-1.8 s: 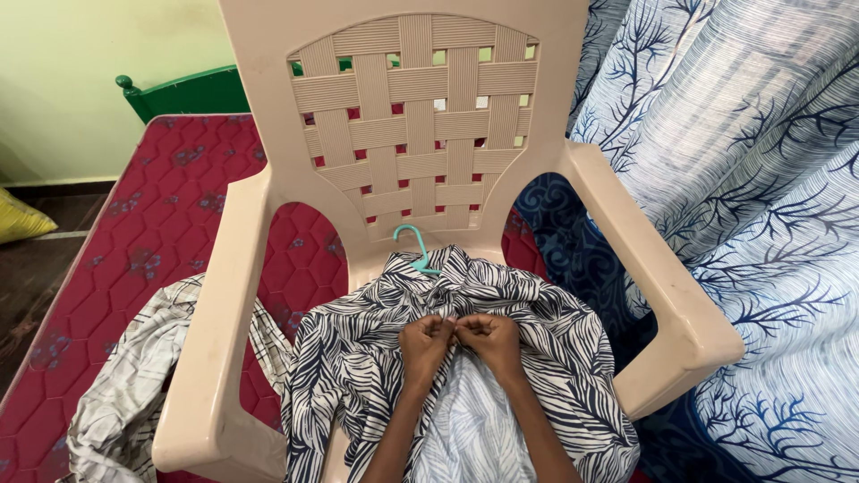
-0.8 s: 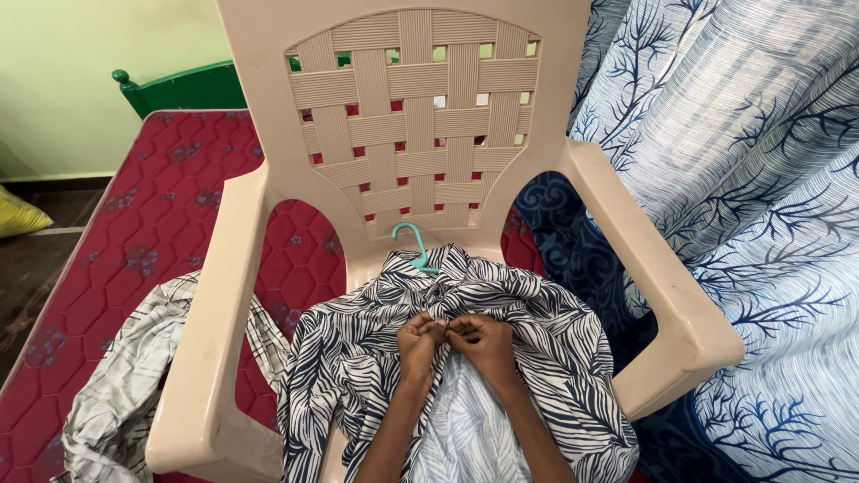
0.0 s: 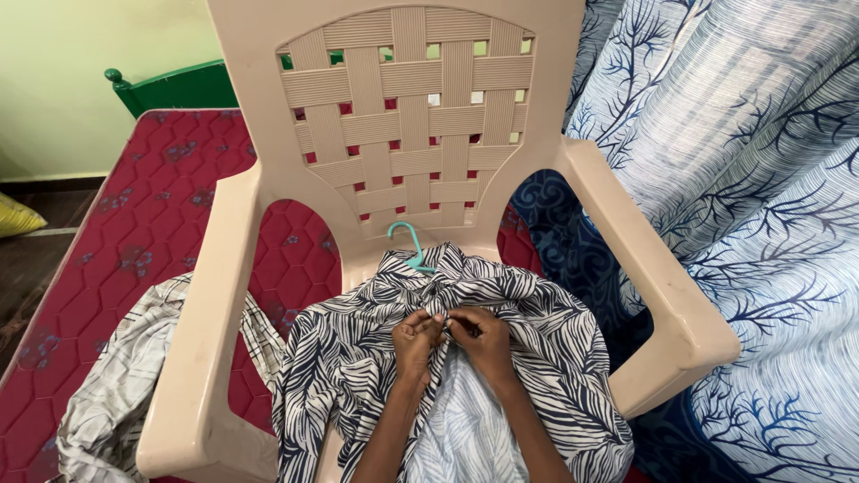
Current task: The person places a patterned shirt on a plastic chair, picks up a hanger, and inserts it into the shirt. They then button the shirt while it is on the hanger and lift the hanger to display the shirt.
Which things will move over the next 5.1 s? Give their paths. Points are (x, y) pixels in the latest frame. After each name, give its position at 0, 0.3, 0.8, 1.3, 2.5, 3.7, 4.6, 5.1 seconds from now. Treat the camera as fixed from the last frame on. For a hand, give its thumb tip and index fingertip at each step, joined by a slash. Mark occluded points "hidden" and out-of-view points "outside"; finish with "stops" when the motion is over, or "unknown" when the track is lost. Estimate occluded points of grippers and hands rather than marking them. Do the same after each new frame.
left hand: (440, 315)/(439, 315) (440, 317)/(437, 314) (440, 312)/(437, 311) (440, 310)/(444, 311) (430, 340)/(421, 319) (434, 318)/(434, 319) (439, 352)/(440, 343) (441, 352)/(439, 345)
right hand: (451, 324)/(451, 311) (453, 322)/(451, 316) (451, 323)/(449, 319) (451, 325)/(451, 321) (453, 362)/(464, 337) (462, 324)/(457, 322) (454, 349)/(458, 350) (452, 353)/(452, 351)

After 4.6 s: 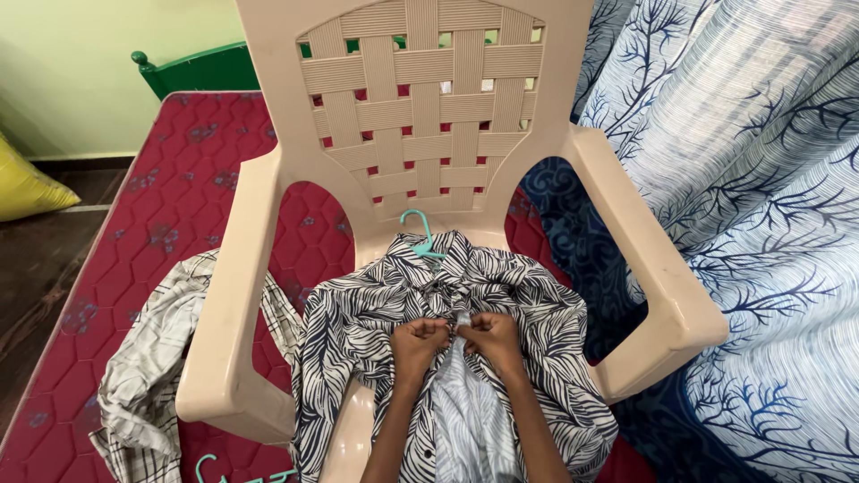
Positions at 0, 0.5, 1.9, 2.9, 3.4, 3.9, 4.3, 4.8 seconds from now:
navy and white leaf-patterned shirt: (450, 352) (449, 351) (446, 356) (446, 354) (438, 335) (438, 311) (447, 294) (435, 230)
teal plastic hanger: (424, 247) (424, 247) (424, 247) (424, 247) (423, 245) (426, 220) (422, 163) (377, 22)
left hand: (444, 330)/(445, 321) (445, 329)/(444, 322) (441, 328)/(444, 327) (366, 290)/(362, 290) (401, 233)/(386, 246) (400, 240)/(392, 227) (379, 221)/(366, 204) (308, 117)/(300, 91)
right hand: (459, 327)/(462, 328) (456, 331)/(457, 329) (450, 336)/(451, 330) (509, 259)/(511, 255) (417, 250)/(430, 243) (431, 220)/(440, 215) (431, 155)/(444, 151) (435, 276)/(455, 234)

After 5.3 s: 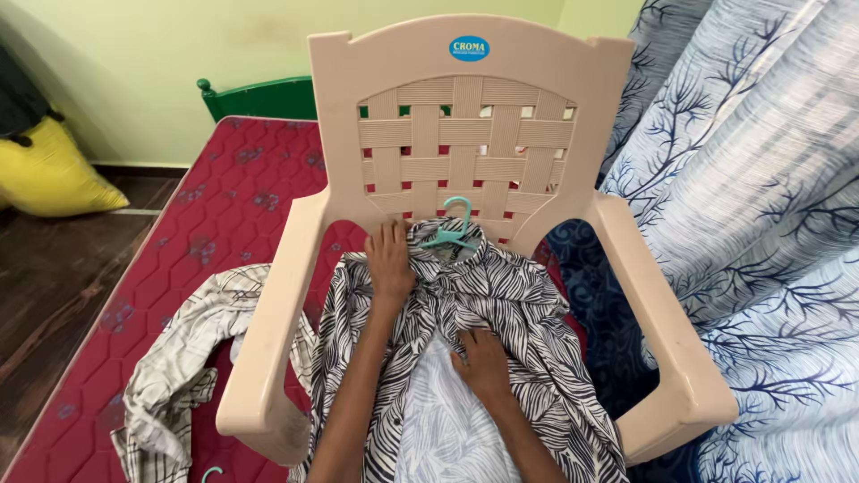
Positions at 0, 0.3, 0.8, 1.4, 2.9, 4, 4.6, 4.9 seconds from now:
navy and white leaf-patterned shirt: (454, 349) (450, 351) (449, 354) (447, 362) (457, 364) stops
left hand: (401, 260)/(400, 225) (442, 332)/(437, 328) (413, 373)/(415, 364) (399, 371)/(401, 371) (453, 354)/(456, 350) (454, 354)/(454, 348) (450, 348)/(451, 355) (449, 351)/(445, 337)
right hand: (452, 354)/(461, 334) (455, 339)/(458, 336) (456, 361)/(457, 350) (465, 373)/(465, 364) (462, 351)/(462, 352) (463, 361)/(460, 358) (459, 358)/(457, 351) (456, 359)/(457, 354)

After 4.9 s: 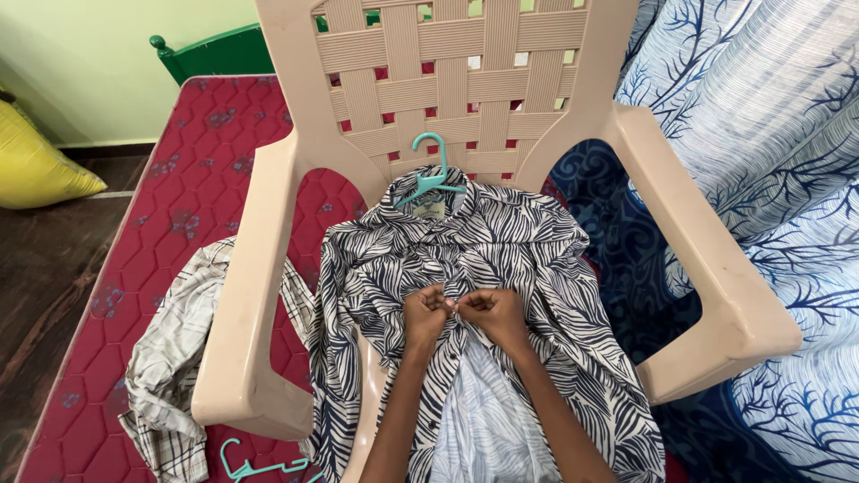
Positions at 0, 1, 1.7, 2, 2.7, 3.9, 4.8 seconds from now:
left hand: (452, 300)/(446, 286) (444, 366)/(438, 362) (438, 368)/(431, 366) (437, 361)/(431, 364) (426, 318)/(427, 316) (440, 320)/(446, 318) (441, 323)/(447, 319)
right hand: (460, 308)/(460, 302) (501, 338)/(504, 337) (479, 350)/(489, 345) (495, 335)/(517, 329) (514, 329)/(515, 317) (457, 322)/(461, 321) (455, 324)/(457, 327)

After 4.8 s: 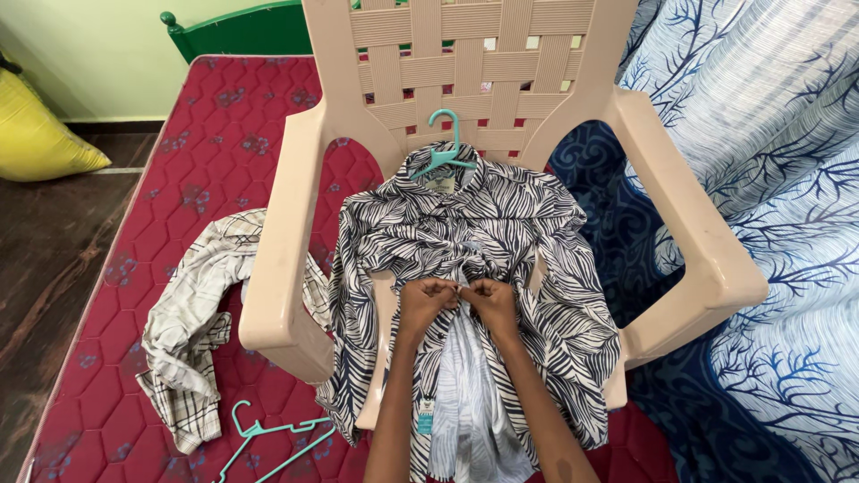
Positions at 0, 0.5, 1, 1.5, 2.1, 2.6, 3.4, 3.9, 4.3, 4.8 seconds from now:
left hand: (451, 288)/(456, 284) (451, 287)/(455, 282) (453, 289)/(457, 287) (454, 290)/(458, 286) (453, 291)/(458, 288) (454, 291)/(458, 288) (455, 293)/(458, 292) (454, 288)/(458, 288) (454, 290)/(437, 264) (454, 328)/(445, 275)
right hand: (463, 291)/(465, 294) (471, 286)/(470, 286) (469, 288)/(474, 289) (466, 295)/(463, 290) (463, 295)/(462, 290) (470, 295)/(464, 289) (463, 295)/(462, 287) (462, 293)/(462, 286) (460, 294)/(460, 288) (470, 332)/(473, 308)

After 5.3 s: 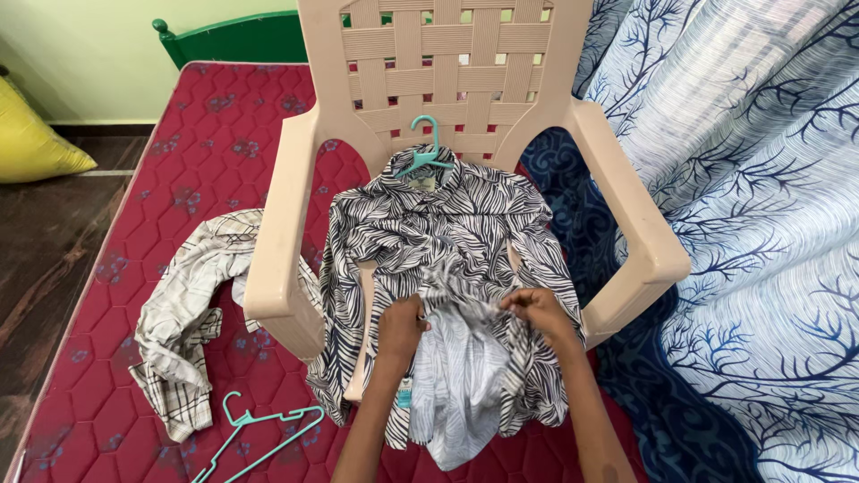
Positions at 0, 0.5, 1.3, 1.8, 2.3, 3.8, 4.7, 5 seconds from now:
left hand: (428, 323)/(416, 314) (417, 319)/(416, 319) (447, 294)/(448, 292) (446, 304)/(446, 294) (453, 305)/(455, 298) (455, 312)/(461, 305) (454, 304)/(457, 303) (454, 304)/(458, 300)
right hand: (510, 311)/(503, 306) (472, 329)/(489, 323) (465, 283)/(466, 292) (475, 304)/(480, 301) (456, 307)/(462, 303) (464, 316)/(464, 310) (468, 312)/(476, 315) (469, 297)/(467, 300)

